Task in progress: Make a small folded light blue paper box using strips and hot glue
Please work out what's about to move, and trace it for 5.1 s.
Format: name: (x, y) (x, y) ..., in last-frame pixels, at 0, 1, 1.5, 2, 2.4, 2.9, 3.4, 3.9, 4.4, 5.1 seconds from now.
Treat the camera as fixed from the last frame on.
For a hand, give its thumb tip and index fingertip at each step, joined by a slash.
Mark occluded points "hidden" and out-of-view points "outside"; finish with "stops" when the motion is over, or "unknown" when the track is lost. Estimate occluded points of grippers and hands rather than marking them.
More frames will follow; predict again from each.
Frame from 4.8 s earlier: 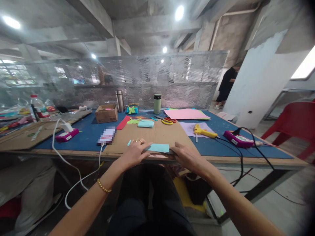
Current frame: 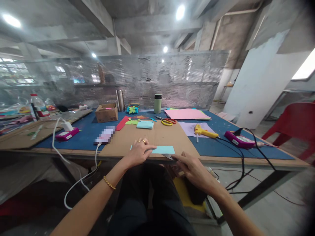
metal utility knife: (171, 157) (168, 156) (167, 156) (166, 157) (166, 157) (164, 157) (162, 157) (159, 157) (158, 157) (155, 157)
left hand: (151, 150)/(157, 148) (146, 149)/(157, 147) (145, 149)/(156, 147) (145, 149)/(156, 147) (145, 149)/(156, 147) (145, 149)/(157, 148) (145, 149)/(157, 147) (145, 148)/(157, 147) (136, 148)/(143, 148) (136, 148)/(144, 148)
right hand: (178, 161)/(170, 157) (176, 159)/(168, 156) (174, 160)/(166, 157) (173, 159)/(164, 157) (173, 161)/(164, 157) (171, 161)/(161, 156) (169, 161)/(160, 157) (167, 161)/(158, 157) (165, 160)/(158, 157) (162, 160)/(155, 157)

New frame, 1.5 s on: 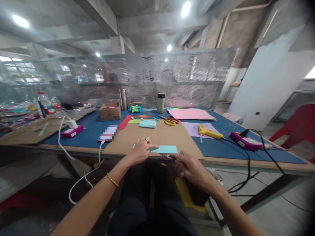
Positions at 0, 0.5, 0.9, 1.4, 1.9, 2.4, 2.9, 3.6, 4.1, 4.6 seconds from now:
metal utility knife: (169, 156) (169, 156) (168, 157) (167, 157) (164, 156) (162, 157) (161, 156) (158, 156) (160, 157) (184, 157)
left hand: (148, 148)/(159, 146) (147, 148)/(159, 147) (148, 148)/(159, 147) (147, 148)/(159, 147) (147, 148)/(159, 147) (147, 147)/(159, 147) (139, 147)/(146, 147) stops
right hand: (177, 160)/(168, 156) (176, 159)/(167, 156) (176, 161)/(166, 157) (174, 161)/(164, 156) (171, 160)/(163, 156) (169, 161)/(160, 156) (167, 160)/(160, 157) (165, 160)/(157, 156) (169, 161)/(161, 157) (192, 162)/(184, 156)

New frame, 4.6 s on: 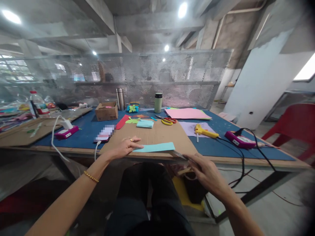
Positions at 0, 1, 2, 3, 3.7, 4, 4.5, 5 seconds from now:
metal utility knife: (181, 156) (182, 151) (185, 153) (189, 160) (189, 161) (189, 159) (183, 152) (184, 151)
right hand: (189, 161)/(181, 156) (191, 156)/(184, 152) (195, 160)/(189, 154) (199, 168)/(192, 162) (199, 169)/(192, 163) (199, 166)/(192, 160) (190, 156)/(185, 152) (190, 156)/(185, 152)

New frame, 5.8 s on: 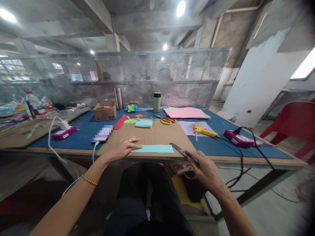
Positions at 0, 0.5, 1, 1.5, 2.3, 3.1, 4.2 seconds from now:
metal utility knife: (182, 151) (182, 152) (178, 151) (174, 151) (170, 152) (148, 155) (147, 155)
left hand: (134, 147)/(142, 147) (134, 148)/(142, 147) (134, 148)/(142, 147) (133, 148)/(142, 147) (133, 148)/(142, 147) (133, 147)/(138, 144) (127, 149)/(135, 146)
right hand: (189, 157)/(184, 152) (189, 157)/(183, 153) (187, 159)/(181, 154) (184, 157)/(178, 153) (176, 160)/(170, 150) (153, 159)/(148, 154) (153, 158)/(147, 154)

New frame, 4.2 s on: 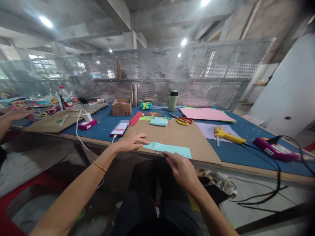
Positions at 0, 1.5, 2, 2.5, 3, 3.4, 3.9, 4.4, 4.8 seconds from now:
metal utility knife: (162, 154) (158, 155) (157, 154) (154, 154) (155, 154) (195, 137) (187, 128) (191, 125) (191, 125)
left hand: (142, 146)/(150, 144) (143, 143)/(151, 144) (143, 143)/(151, 144) (143, 143)/(150, 145) (143, 143)/(150, 144) (143, 143)/(150, 144) (143, 144)/(150, 143) (142, 143)/(150, 143) (149, 150)/(154, 143)
right hand: (169, 158)/(163, 153) (164, 159)/(158, 154) (163, 159)/(156, 154) (160, 158)/(154, 153) (159, 159)/(153, 153) (200, 142)/(196, 140) (192, 132)/(192, 134) (183, 144)/(177, 143) (187, 159)/(181, 156)

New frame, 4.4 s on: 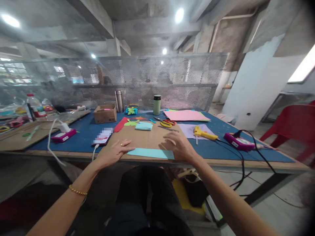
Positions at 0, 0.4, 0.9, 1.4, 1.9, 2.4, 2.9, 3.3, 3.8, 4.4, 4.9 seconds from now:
light blue paper strip: (150, 153) (151, 154) (146, 131) (148, 126) (151, 125) (152, 140) (154, 144) (151, 150) (153, 153) (154, 153) (156, 153)
light blue paper strip: hidden hidden hidden (145, 133) (136, 132) (132, 132) stops
left hand: (126, 150)/(135, 148) (133, 156)/(139, 148) (135, 133)/(137, 128) (131, 134)/(133, 127) (134, 126)/(135, 119) (148, 136)/(146, 137) (149, 148)/(151, 148) (151, 164)/(152, 152) (142, 159)/(145, 155) (148, 158)/(149, 153) (153, 152)/(152, 156)
right hand: (165, 145)/(160, 145) (170, 160)/(165, 157) (158, 130)/(163, 133) (163, 125)/(162, 129) (163, 126)/(161, 128) (164, 136)/(166, 140) (166, 142)/(164, 139) (168, 159)/(163, 150) (172, 160)/(167, 158) (172, 156)/(171, 160) (171, 154)/(172, 158)

